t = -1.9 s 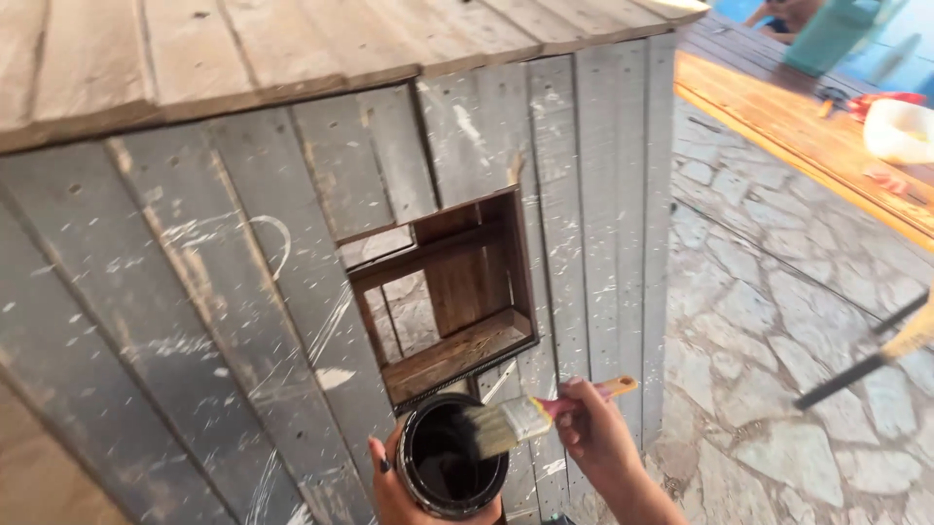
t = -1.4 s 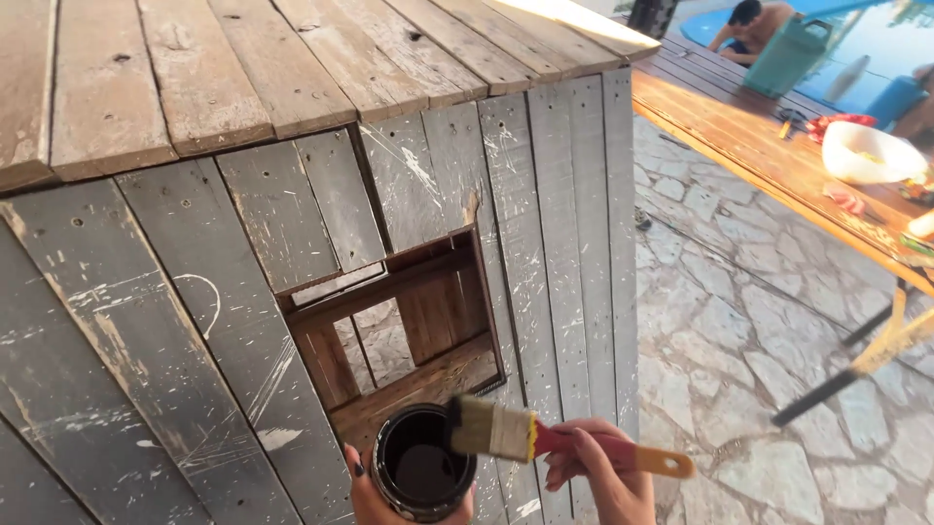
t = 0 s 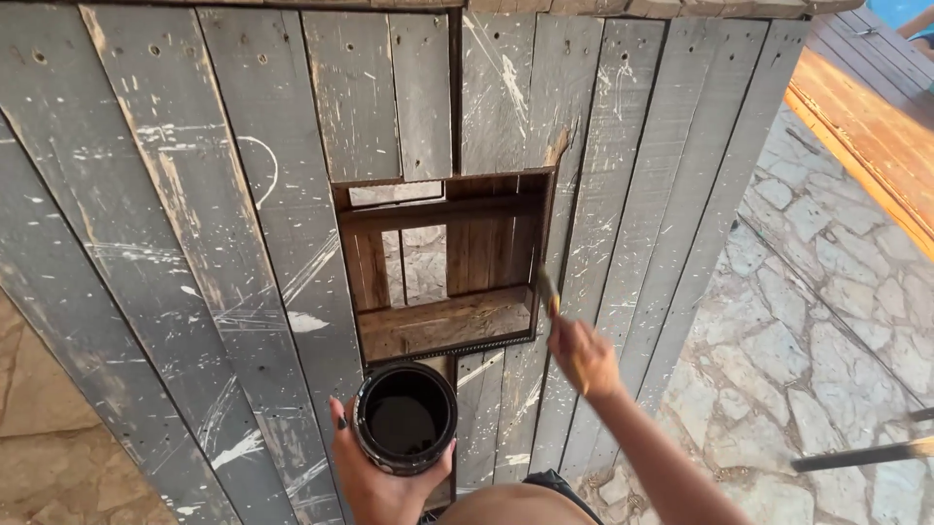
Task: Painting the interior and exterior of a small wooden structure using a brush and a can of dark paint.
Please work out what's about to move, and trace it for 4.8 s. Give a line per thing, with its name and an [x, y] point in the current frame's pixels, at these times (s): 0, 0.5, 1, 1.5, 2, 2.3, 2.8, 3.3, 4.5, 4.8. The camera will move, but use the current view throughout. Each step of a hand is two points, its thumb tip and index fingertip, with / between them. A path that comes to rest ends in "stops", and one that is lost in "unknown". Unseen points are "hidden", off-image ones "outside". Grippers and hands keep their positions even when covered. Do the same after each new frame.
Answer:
can of dark paint: [404, 419] [397, 424] [404, 435] [403, 442] [413, 439] [411, 441] [405, 450] [410, 459] [416, 451] [438, 426]
paintbrush with red and yellow handle: [562, 324] [567, 308] [553, 349] [546, 379] [556, 348] [552, 369] [553, 387] [570, 292] [507, 413] [546, 393]
left hand: [452, 447]/[354, 407] [444, 454]/[345, 413] [450, 466]/[353, 424] [452, 472]/[345, 431] [458, 474]/[360, 429] [455, 474]/[357, 430] [453, 478]/[351, 439] [458, 488]/[349, 450] [458, 456]/[383, 438] [488, 459]/[363, 411]
right hand: [557, 326]/[553, 326] [562, 318]/[559, 317] [550, 354]/[548, 349] [542, 381]/[542, 375] [555, 349]/[551, 351] [549, 367]/[546, 370] [548, 379]/[546, 388] [567, 297]/[563, 302] [485, 408]/[497, 424] [559, 370]/[549, 387]

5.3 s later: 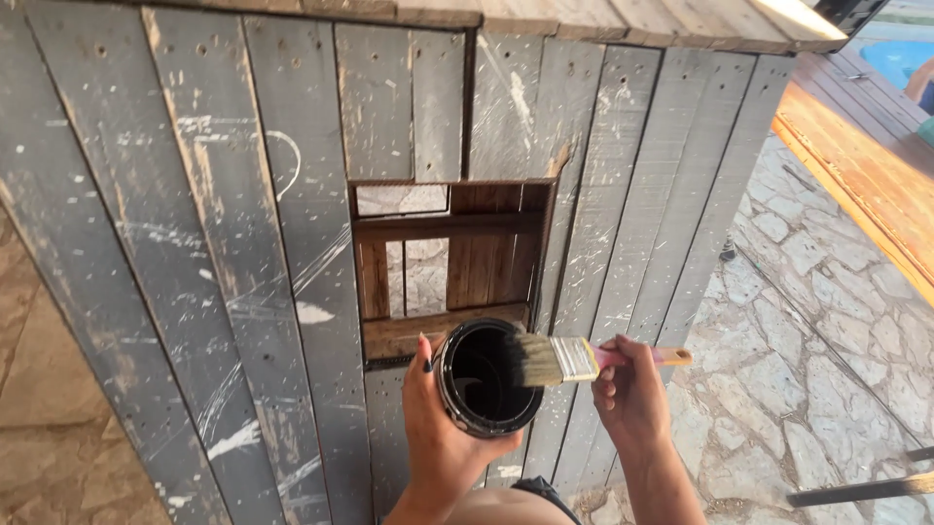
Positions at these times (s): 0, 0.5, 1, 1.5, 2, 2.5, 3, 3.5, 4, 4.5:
can of dark paint: [487, 378] [484, 378] [461, 376] [453, 372] [437, 381] [427, 392] [413, 403] [411, 409] [409, 410] [401, 417]
paintbrush with red and yellow handle: [598, 359] [586, 267] [577, 245] [571, 254] [563, 306] [584, 232] [555, 330] [552, 348] [551, 356] [575, 264]
left hand: [521, 412]/[419, 347] [517, 416]/[417, 348] [499, 420]/[397, 353] [493, 415]/[385, 347] [479, 417]/[364, 360] [469, 433]/[354, 371] [457, 441]/[344, 386] [454, 445]/[350, 390] [455, 449]/[342, 390] [445, 448]/[344, 386]
right hand: [618, 339]/[607, 350] [586, 266]/[583, 259] [575, 250]/[571, 247] [570, 257]/[567, 260] [566, 303]/[560, 308] [585, 232]/[581, 233] [554, 334]/[549, 330] [551, 353]/[545, 350] [548, 362]/[542, 359] [578, 262]/[575, 272]

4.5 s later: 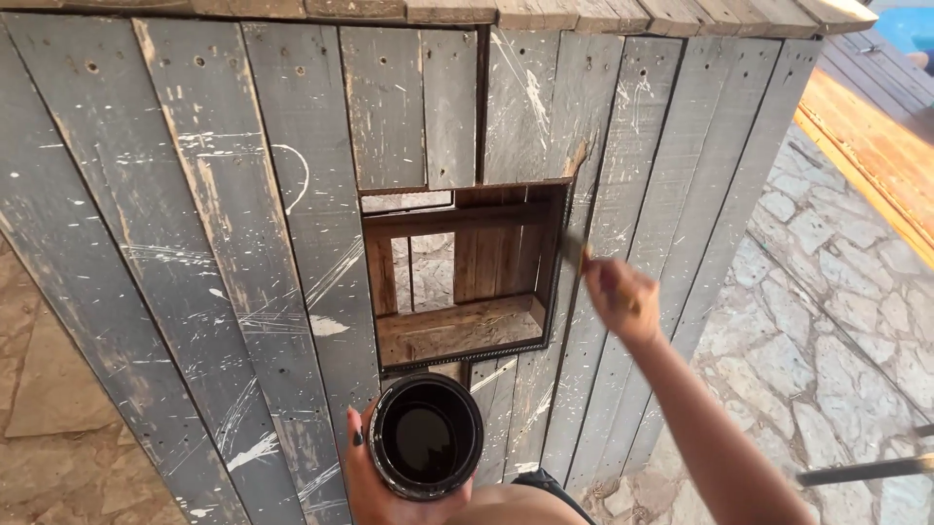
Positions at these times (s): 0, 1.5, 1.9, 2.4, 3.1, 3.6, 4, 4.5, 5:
can of dark paint: [425, 436] [433, 445] [446, 475] [404, 521] [269, 479] [292, 463] [291, 453] [337, 427] [391, 391]
paintbrush with red and yellow handle: [595, 267] [567, 355] [614, 243] [588, 368] [462, 391] [411, 468] [382, 430] [460, 390] [530, 374]
left hand: [471, 466]/[365, 407] [482, 473]/[385, 429] [502, 496]/[370, 479] [439, 516]/outside [317, 511]/[209, 455] [363, 500]/[242, 436] [335, 469]/[257, 434] [391, 467]/[253, 405] [435, 421]/[322, 361]
right hand: [598, 265]/[595, 275] [565, 339]/[565, 349] [613, 241]/[608, 239] [583, 361]/[582, 363] [477, 375]/[458, 385] [408, 446]/[398, 464] [360, 418]/[367, 450] [465, 362]/[452, 385] [552, 356]/[531, 361]

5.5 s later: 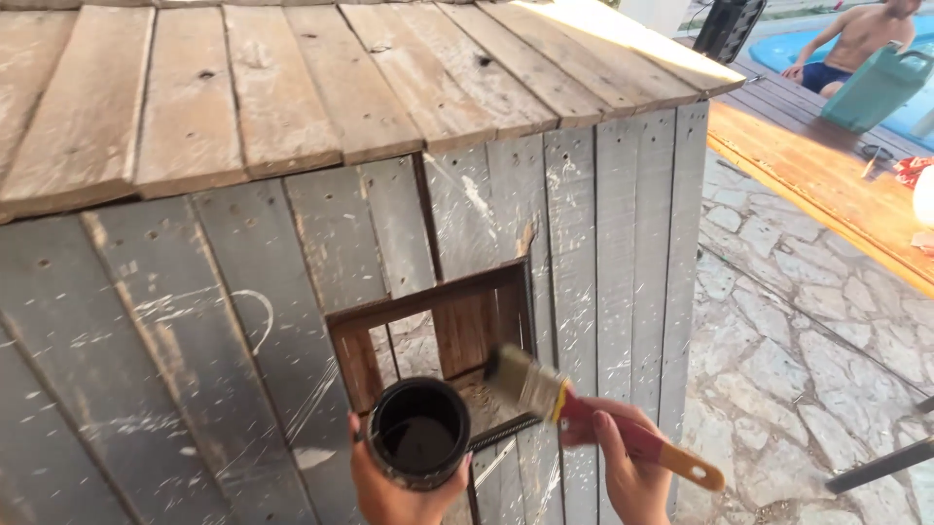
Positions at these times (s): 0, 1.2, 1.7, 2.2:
can of dark paint: [417, 433] hidden hidden outside
paintbrush with red and yellow handle: [588, 413] [574, 313] [574, 346] [573, 396]
right hand: [597, 415]/[583, 402] [572, 312]/[568, 311] [570, 340]/[570, 348] [568, 390]/[566, 390]

